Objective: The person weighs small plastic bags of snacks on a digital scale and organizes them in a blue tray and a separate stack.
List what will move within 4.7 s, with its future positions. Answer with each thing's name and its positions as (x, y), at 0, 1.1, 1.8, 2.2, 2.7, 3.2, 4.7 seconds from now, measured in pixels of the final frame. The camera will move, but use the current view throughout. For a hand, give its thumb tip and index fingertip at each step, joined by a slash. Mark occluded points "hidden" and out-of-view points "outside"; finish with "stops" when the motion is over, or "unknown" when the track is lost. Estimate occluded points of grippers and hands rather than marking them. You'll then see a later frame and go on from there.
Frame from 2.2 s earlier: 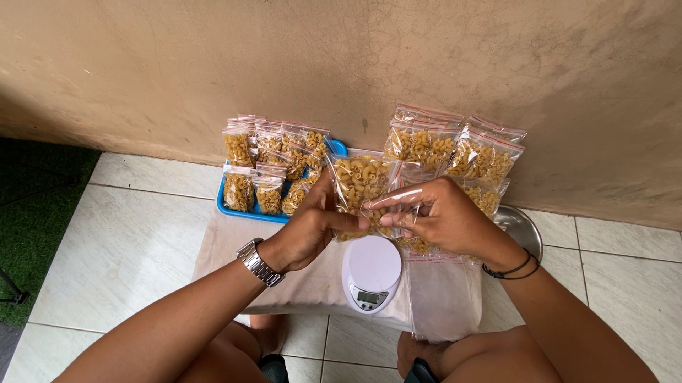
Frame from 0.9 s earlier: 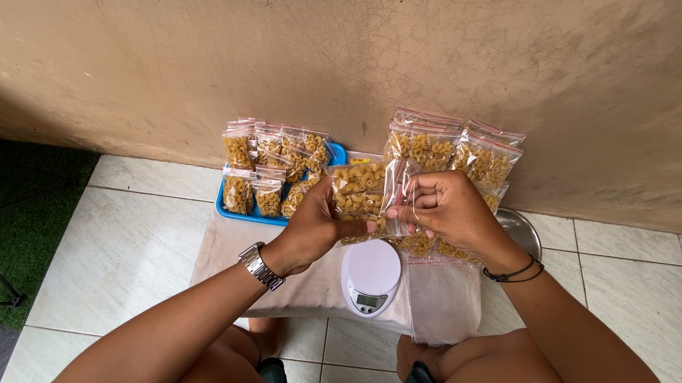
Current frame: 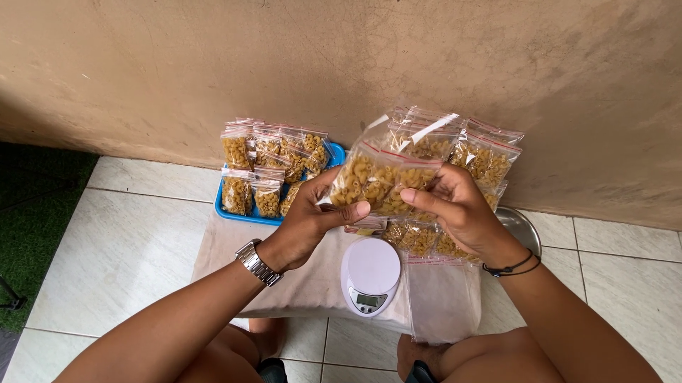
large zip bag filled with snack packets: (386, 179) (381, 211) (382, 215) (384, 213) (388, 214) (395, 222) (398, 208)
left hand: (373, 207)/(373, 172) (377, 220)/(383, 200) (369, 217)/(375, 186) (369, 191)/(387, 184) (355, 186)/(373, 182) (348, 186)/(369, 189) (390, 218)/(391, 194)
right hand: (408, 197)/(395, 176) (391, 211)/(388, 210) (393, 211)/(388, 195) (395, 204)/(389, 188) (414, 187)/(398, 183) (446, 185)/(426, 189) (421, 214)/(409, 181)

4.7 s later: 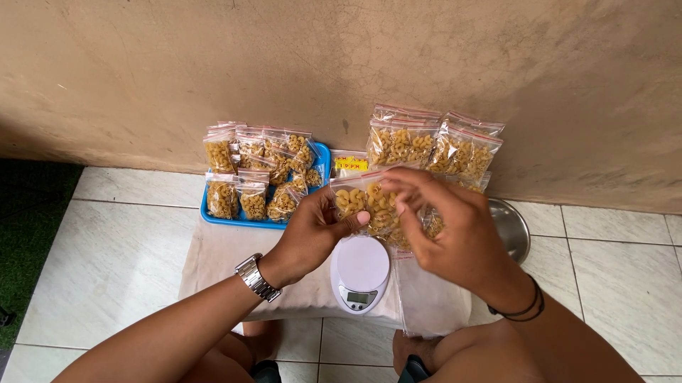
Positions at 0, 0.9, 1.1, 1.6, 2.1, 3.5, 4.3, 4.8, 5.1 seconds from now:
large zip bag filled with snack packets: (373, 204) (419, 201) (443, 195) (457, 199) stops
large clear zip bag: (432, 298) (432, 298) (432, 298) (432, 298) (432, 298) (432, 298) (432, 291) (374, 235) (382, 208)
left hand: (370, 216)/(371, 192) (389, 216)/(389, 186) (391, 215)/(394, 188) (389, 223)/(396, 197) (388, 224)/(396, 200) (390, 223)/(400, 204) (372, 247)/(380, 241) (369, 217)/(356, 200) (357, 225)/(359, 229)
right hand: (397, 210)/(382, 177) (416, 224)/(406, 183) (440, 219)/(439, 188) (452, 212)/(453, 179) (451, 212)/(447, 195) (438, 241)/(447, 248) (410, 271)/(417, 272) (395, 236)/(387, 236) (403, 209)/(388, 207)

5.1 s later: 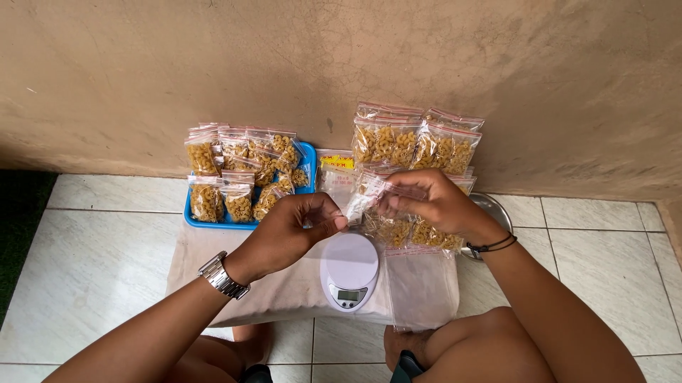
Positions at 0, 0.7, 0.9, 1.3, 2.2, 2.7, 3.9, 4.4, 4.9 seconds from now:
large clear zip bag: (368, 202) (355, 205) (348, 208) (341, 225) (261, 227) (231, 225) (308, 252) (331, 250) (352, 242)
small macaroni snack packet: (272, 199) (272, 199) (272, 199) (272, 199) (272, 199) (276, 195) (350, 202) (370, 203) (358, 212)
left hand: (343, 221)/(346, 225) (347, 222)/(337, 225) (348, 224)/(341, 225) (341, 228)/(343, 223) (244, 229)/(250, 222) (241, 236)/(246, 219) (300, 238)/(305, 224) (329, 231)/(334, 221) (350, 230)/(351, 219)
right hand: (388, 203)/(374, 202) (361, 211)/(362, 192) (359, 208)/(358, 207) (361, 209)/(350, 218) (331, 224)/(320, 215) (275, 212)/(273, 190) (359, 205)/(343, 188) (382, 206)/(366, 193) (369, 219)/(360, 192)

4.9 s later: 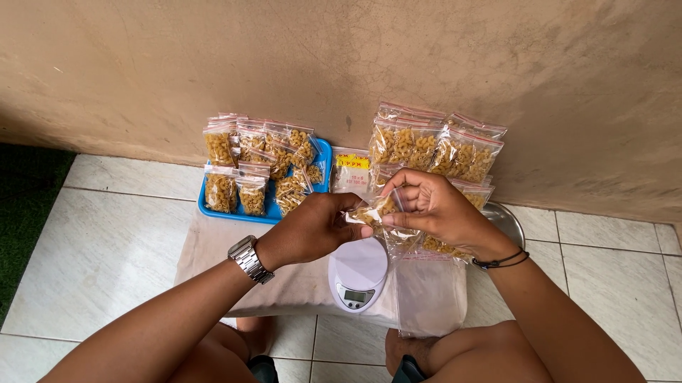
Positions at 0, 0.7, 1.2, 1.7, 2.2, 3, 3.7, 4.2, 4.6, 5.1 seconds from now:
large clear zip bag: (373, 245) (363, 240) (375, 233) (371, 234) (369, 237) (319, 169) (301, 168) (306, 191) (316, 202) (326, 211)
small macaroni snack packet: (375, 213) (355, 226) (358, 219) (355, 221) (353, 224) (287, 171) (266, 166) (284, 177) (299, 185) (318, 189)
small macaroni snack packet: (292, 193) (292, 193) (292, 193) (292, 193) (292, 193) (295, 198) (296, 202) (347, 193) (394, 170) (381, 203)
left hand: (366, 231)/(367, 220) (369, 227)/(364, 223) (366, 222)/(362, 219) (359, 222)/(363, 223) (366, 223)/(369, 229) (302, 174)/(300, 183) (288, 185)/(287, 171) (293, 200)/(284, 166) (296, 202)/(287, 167) (308, 207)/(299, 164)
right hand: (386, 221)/(379, 193) (370, 219)/(367, 213) (376, 204)/(372, 197) (367, 209)/(365, 203) (370, 208)/(366, 202) (364, 211)/(354, 198) (296, 213)/(303, 214) (346, 205)/(342, 166) (408, 180)/(400, 162) (398, 208)/(388, 191)

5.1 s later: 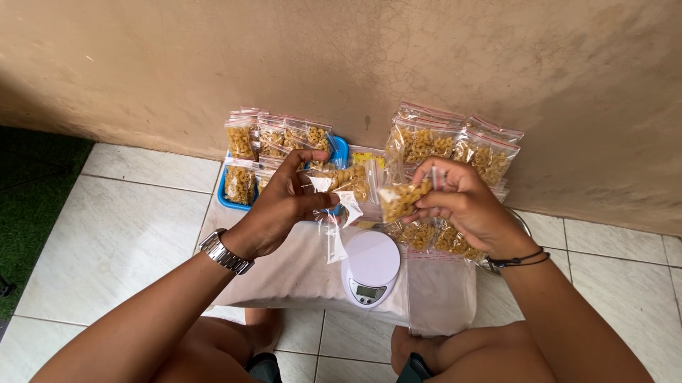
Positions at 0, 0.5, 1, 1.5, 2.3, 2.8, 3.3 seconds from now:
large clear zip bag: (350, 204) (370, 200) (379, 200) (377, 194) (378, 198) (383, 200) (385, 194)
small macaroni snack packet: (347, 181) (363, 171) (378, 175) (367, 164) (373, 175) stops
small macaroni snack packet: (405, 198) (392, 196) (386, 205) (365, 187) (373, 199) (380, 204) (384, 207)
left hand: (334, 200)/(325, 158) (358, 176)/(358, 173) (387, 186)/(379, 180) (378, 194)/(366, 171) (386, 200)/(375, 175) (394, 206)/(383, 178) (399, 196)/(397, 188)
right hand: (420, 204)/(411, 187) (406, 195)/(395, 187) (398, 202)/(397, 188) (415, 183)/(407, 168) (400, 195)/(397, 181) (400, 193)/(396, 176) (414, 186)/(405, 180)

